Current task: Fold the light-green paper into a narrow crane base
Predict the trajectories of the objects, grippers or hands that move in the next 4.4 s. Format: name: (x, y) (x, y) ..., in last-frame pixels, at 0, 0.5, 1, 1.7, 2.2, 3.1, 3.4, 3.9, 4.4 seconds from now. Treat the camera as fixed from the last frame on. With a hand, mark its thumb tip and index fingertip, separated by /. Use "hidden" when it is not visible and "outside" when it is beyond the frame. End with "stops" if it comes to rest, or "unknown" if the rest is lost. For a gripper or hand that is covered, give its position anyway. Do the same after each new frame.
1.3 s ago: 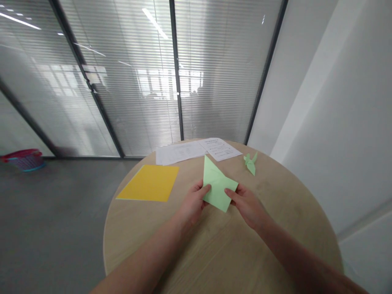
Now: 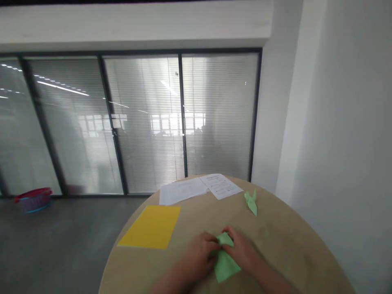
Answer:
light-green folded paper: (225, 256) (227, 253) (229, 253) (223, 250) (220, 248) (222, 252) (222, 251) (225, 253) (226, 254)
left hand: (215, 262)/(225, 258) (220, 265)/(217, 257) (215, 259)/(215, 262) (215, 248)/(220, 248) (213, 241)/(219, 245) (219, 247)/(222, 257) (221, 271)/(230, 279) (222, 275)/(236, 273) (221, 276)/(231, 277)
right hand: (226, 247)/(220, 236) (229, 245)/(222, 240) (231, 237)/(228, 237) (231, 242)/(225, 246) (233, 245)/(225, 247) (227, 247)/(228, 251) (226, 252)/(229, 255) (230, 252)/(232, 258) (230, 253)/(232, 256)

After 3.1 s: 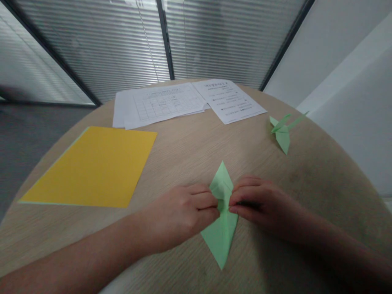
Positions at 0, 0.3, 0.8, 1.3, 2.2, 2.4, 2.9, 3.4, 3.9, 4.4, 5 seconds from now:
left hand: (218, 217)/(219, 221) (224, 271)/(234, 261) (225, 276)/(247, 261) (220, 269)/(236, 258) outside/(236, 260) outside/(236, 259) outside/(235, 276) outside/(232, 291) (226, 293)/(241, 280) outside/(235, 283) outside
right hand: (230, 207)/(232, 213) (227, 211)/(231, 216) (234, 213)/(236, 222) (234, 212)/(236, 218) (234, 209)/(237, 202) (235, 208)/(235, 201) (235, 208)/(237, 201) (235, 208)/(234, 199) (236, 207)/(227, 193) (237, 207)/(224, 189) (237, 207)/(221, 185)

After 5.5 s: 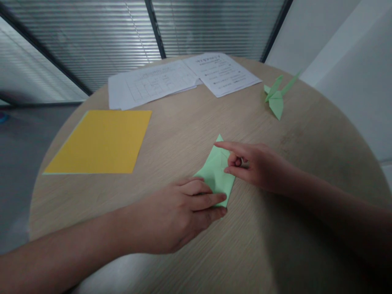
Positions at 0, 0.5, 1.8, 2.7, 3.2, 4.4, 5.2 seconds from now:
light-green folded paper: (217, 176) (218, 175) (218, 174) (217, 173) (219, 173) (218, 174) (225, 200)
left hand: (212, 226)/(228, 216) (212, 224)/(227, 216) (214, 249)/(235, 208) (216, 241)/(231, 212) (215, 239)/(229, 211) (215, 247)/(232, 210) (212, 211)/(219, 196)
right hand: (227, 168)/(211, 146) (226, 168)/(213, 143) (226, 169)/(212, 145) (229, 166)/(217, 139) (231, 181)/(228, 143) (236, 181)/(232, 182) (233, 181)/(224, 184)

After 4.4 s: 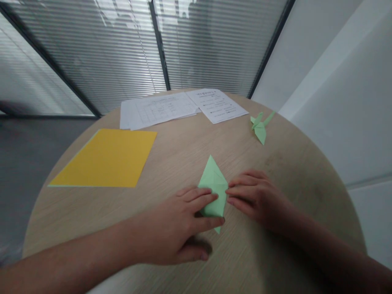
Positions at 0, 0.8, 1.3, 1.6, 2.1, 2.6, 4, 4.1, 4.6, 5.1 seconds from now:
light-green folded paper: (214, 190) (221, 215) (218, 215) (218, 216) (219, 215) (219, 214) (210, 211) (213, 212) stops
left hand: (210, 261)/(226, 224) (209, 225)/(215, 211) (202, 213)/(210, 209) (206, 214)/(213, 210) (204, 214)/(213, 209) (203, 211)/(212, 209) (204, 207)/(214, 203) (206, 209)/(214, 205) (204, 210)/(211, 206) (205, 212)/(211, 208)
right hand: (230, 197)/(227, 198) (227, 197)/(220, 200) (227, 199)/(217, 199) (226, 199)/(217, 198) (242, 202)/(234, 206) (268, 208)/(254, 214) (223, 195)/(221, 199) (223, 194)/(222, 199) (219, 190)/(217, 198) (225, 195)/(228, 205)

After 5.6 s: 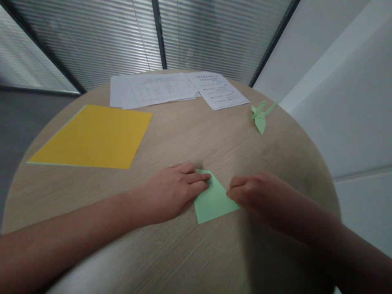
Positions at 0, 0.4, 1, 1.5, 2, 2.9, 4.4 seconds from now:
light-green folded paper: (209, 196) (210, 196) (210, 197) (199, 187) (201, 190) stops
left hand: (201, 195)/(207, 192) (200, 194)/(207, 191) (203, 199)/(205, 182) (197, 185)/(207, 183) (195, 205)/(199, 203) (188, 235)/(203, 231) (187, 238)/(208, 234)
right hand: (246, 196)/(242, 212) (254, 206)/(245, 226) (226, 197)/(224, 191) (219, 197)/(216, 202) (211, 191)/(206, 180) (214, 190)/(208, 189) (210, 185)/(213, 189)

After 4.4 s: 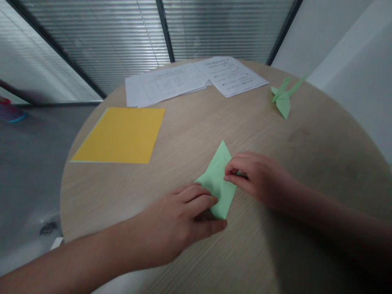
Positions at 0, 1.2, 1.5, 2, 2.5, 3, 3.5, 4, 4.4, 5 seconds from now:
light-green folded paper: (219, 183) (225, 200) (221, 194) (222, 192) (223, 187) (223, 190) stops
left hand: (207, 227)/(229, 224) (207, 208)/(215, 213) (201, 195)/(225, 190) (213, 205)/(220, 186) (219, 196)/(214, 192) (210, 208)/(222, 194) (208, 214)/(227, 204) (208, 230)/(233, 213) (208, 230)/(234, 215) (212, 230)/(233, 210)
right hand: (227, 176)/(231, 180) (231, 200)/(221, 196) (231, 190)/(220, 195) (229, 214)/(225, 200) (229, 206)/(228, 198) (240, 196)/(243, 200) (232, 193)/(242, 199) (228, 191)/(240, 196) (230, 190)/(235, 195) (235, 190)/(234, 190)

